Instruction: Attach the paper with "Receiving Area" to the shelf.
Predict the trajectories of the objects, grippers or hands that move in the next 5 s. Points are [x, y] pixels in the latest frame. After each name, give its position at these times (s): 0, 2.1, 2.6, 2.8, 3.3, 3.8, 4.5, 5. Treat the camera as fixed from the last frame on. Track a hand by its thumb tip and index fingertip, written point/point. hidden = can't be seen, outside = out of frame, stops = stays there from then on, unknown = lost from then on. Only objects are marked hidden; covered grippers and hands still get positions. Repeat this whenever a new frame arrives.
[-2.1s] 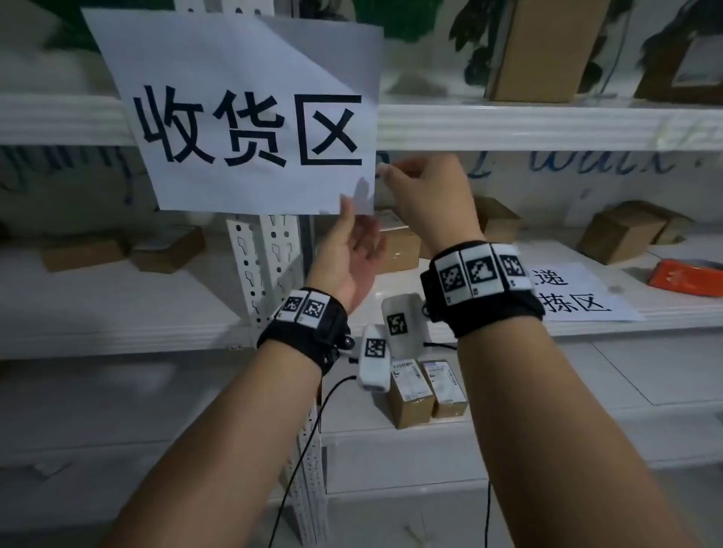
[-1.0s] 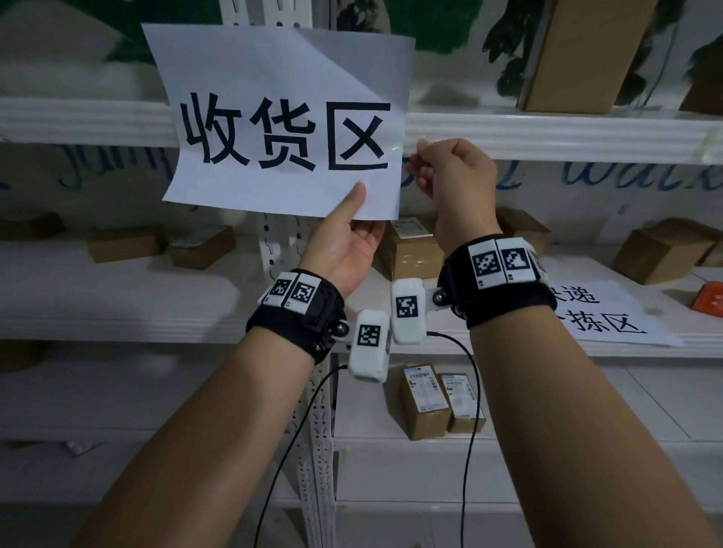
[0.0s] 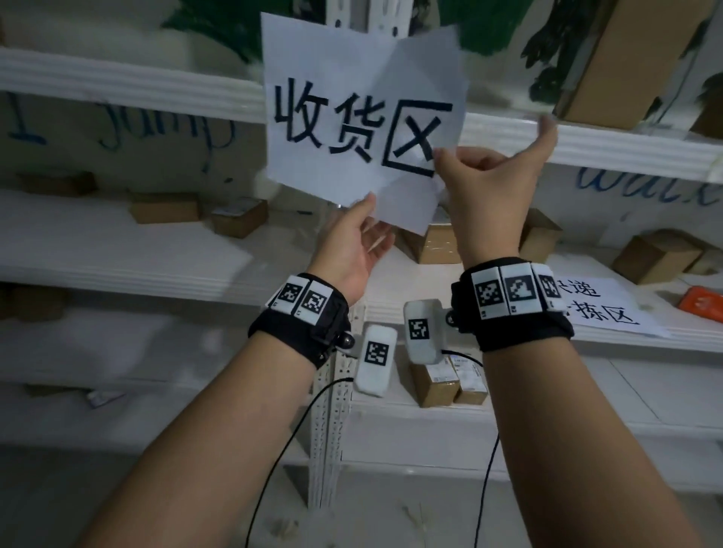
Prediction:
white paper sign printed 收货区 (Receiving Area): [359, 124] [82, 46] [31, 53] [26, 67] [86, 153] [69, 216] [159, 247] [185, 254]
right hand: [443, 155]/[524, 124] [196, 51]/[198, 48] [160, 41]/[153, 44] [150, 50]/[147, 49] [136, 151]/[147, 153] [175, 214]/[167, 219] [227, 242]/[254, 233] [246, 255]/[273, 250]

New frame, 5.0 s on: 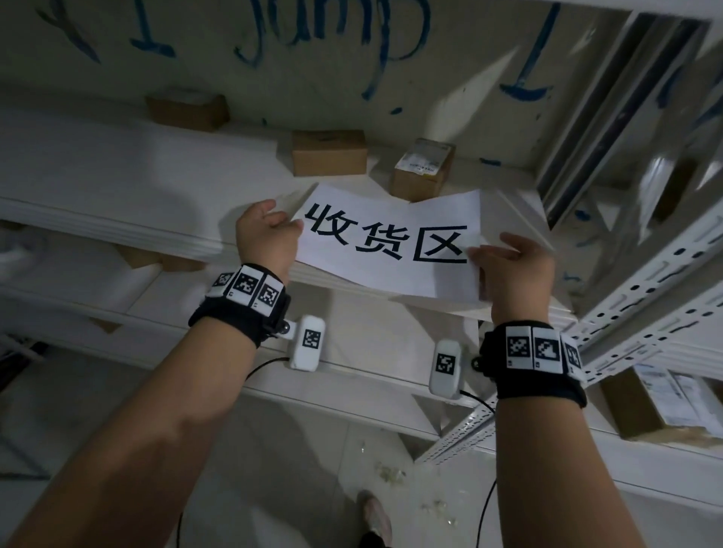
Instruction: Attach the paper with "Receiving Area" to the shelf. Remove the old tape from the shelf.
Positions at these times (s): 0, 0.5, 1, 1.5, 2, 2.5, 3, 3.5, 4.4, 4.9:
left hand: [299, 222]/[275, 205] [311, 193]/[296, 184] [564, 94]/[583, 78] outside outside outside outside outside outside outside
right hand: [471, 247]/[499, 237] [489, 226]/[516, 218] outside outside outside outside outside outside outside outside

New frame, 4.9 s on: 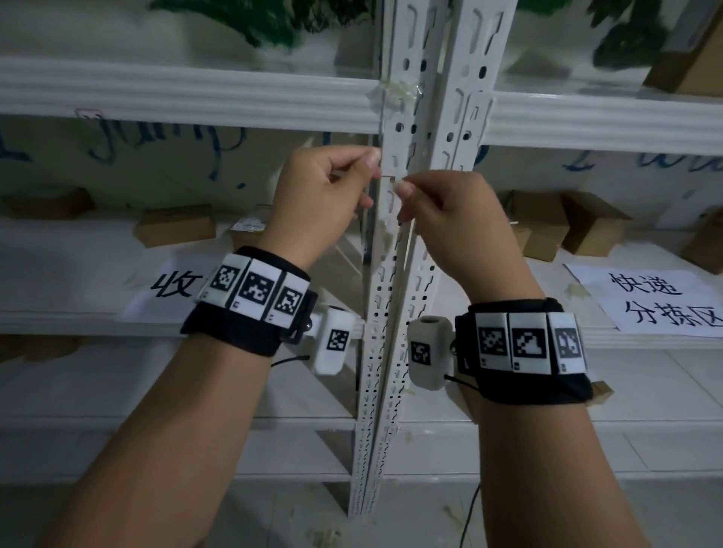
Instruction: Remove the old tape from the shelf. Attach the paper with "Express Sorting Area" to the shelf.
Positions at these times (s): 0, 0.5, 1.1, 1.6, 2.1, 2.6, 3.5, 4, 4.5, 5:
scrap of yellowed clear tape: [392, 183] [394, 239] hidden hidden hidden hidden hidden hidden hidden hidden
crumpled scrap of clear tape: [401, 93] [401, 93] [401, 93] [393, 105] [398, 178] [383, 250] hidden hidden hidden hidden
left hand: [371, 153]/[383, 151] [374, 141]/[389, 149] [374, 96]/[371, 65] [379, 108]/[395, 107] [393, 174]/[391, 161] [370, 200]/[346, 222] [290, 293]/[283, 304] [446, 294]/[443, 275] outside/[718, 321] outside
right hand: [406, 180]/[397, 203] [400, 240]/[391, 227] [422, 114]/[434, 62] [406, 103]/[390, 98] [390, 195]/[408, 182] [383, 231]/[397, 262] [299, 387]/[290, 360] [454, 298]/[451, 272] outside outside

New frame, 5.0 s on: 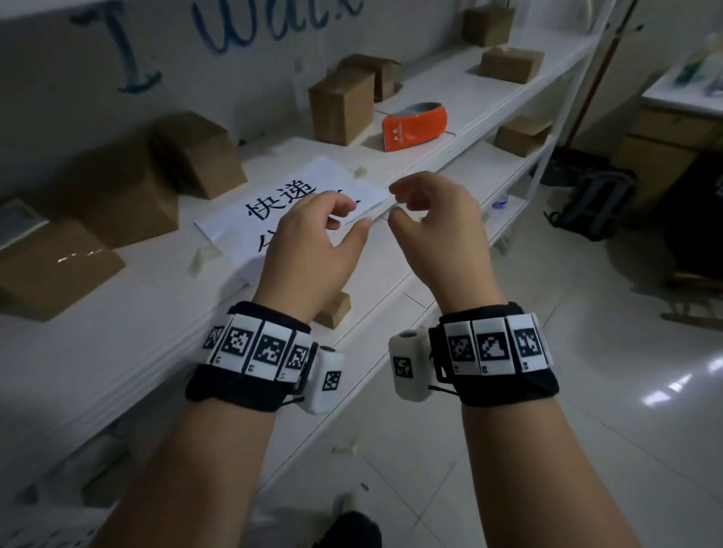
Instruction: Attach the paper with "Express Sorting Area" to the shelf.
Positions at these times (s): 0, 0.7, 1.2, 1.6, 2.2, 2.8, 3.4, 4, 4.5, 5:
white paper sign printed 快递分拣区 (Express Sorting Area): [288, 215] [288, 215] [310, 193] [307, 180] [295, 175] outside outside outside hidden hidden
left hand: [363, 215]/[356, 203] [338, 124]/[329, 125] [327, 119]/[317, 124] [315, 138]/[304, 143] [242, 184]/[221, 183] unknown
right hand: [400, 206]/[394, 184] [356, 175]/[363, 168] [355, 141]/[355, 151] [326, 135]/[332, 117] [316, 121]/[299, 80] unknown

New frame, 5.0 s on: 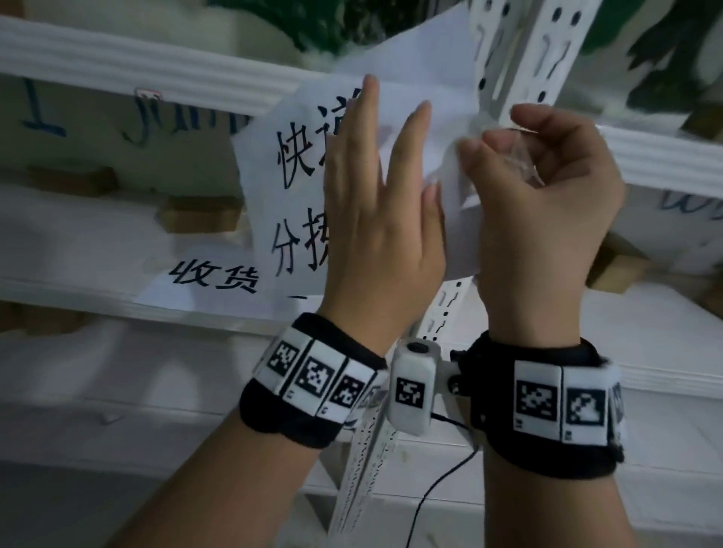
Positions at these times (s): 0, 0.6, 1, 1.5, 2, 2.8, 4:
white paper sign printed 快递分拣区 (Express Sorting Area): [352, 175] [446, 139] [471, 148] [491, 147] [515, 135] [506, 140] [486, 140]
left hand: [418, 185]/[414, 124] [509, 210]/[546, 150] [544, 223]/[592, 151] [567, 216]/[607, 161] [568, 206]/[630, 150] [595, 193]/[639, 133] [582, 202]/[627, 134]
right hand: [475, 147]/[513, 123] [584, 161]/[618, 152] [620, 163]/[636, 156] [650, 171]/[669, 167] [673, 162]/[688, 162] [711, 160]/outside [655, 148]/[668, 145]

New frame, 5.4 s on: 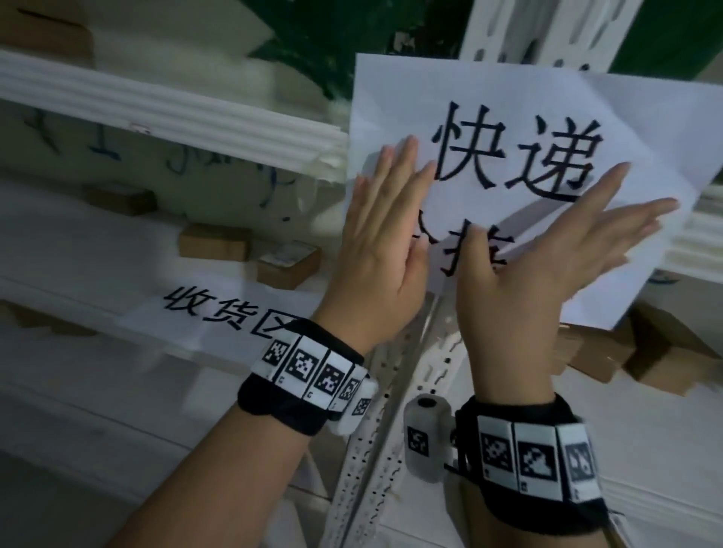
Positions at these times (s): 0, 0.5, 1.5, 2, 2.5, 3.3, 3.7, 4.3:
white paper sign printed 快递分拣区 (Express Sorting Area): [520, 190] [482, 185] [474, 182] [474, 176] [450, 173] [479, 177] [494, 177] [494, 177]
left hand: [410, 237]/[415, 166] [306, 188]/[298, 170] [259, 148]/[268, 160] [268, 156]/[277, 155] [275, 164]/[282, 161] [332, 168]/[349, 126] [340, 191]/[323, 122] [307, 184]/[318, 121]
right hand: [487, 234]/[620, 188] [374, 199]/[487, 181] [365, 198]/[480, 177] [339, 205]/[422, 156] [304, 225]/[328, 153] [321, 209]/[351, 142] [346, 230]/[369, 161] [338, 215]/[361, 153]

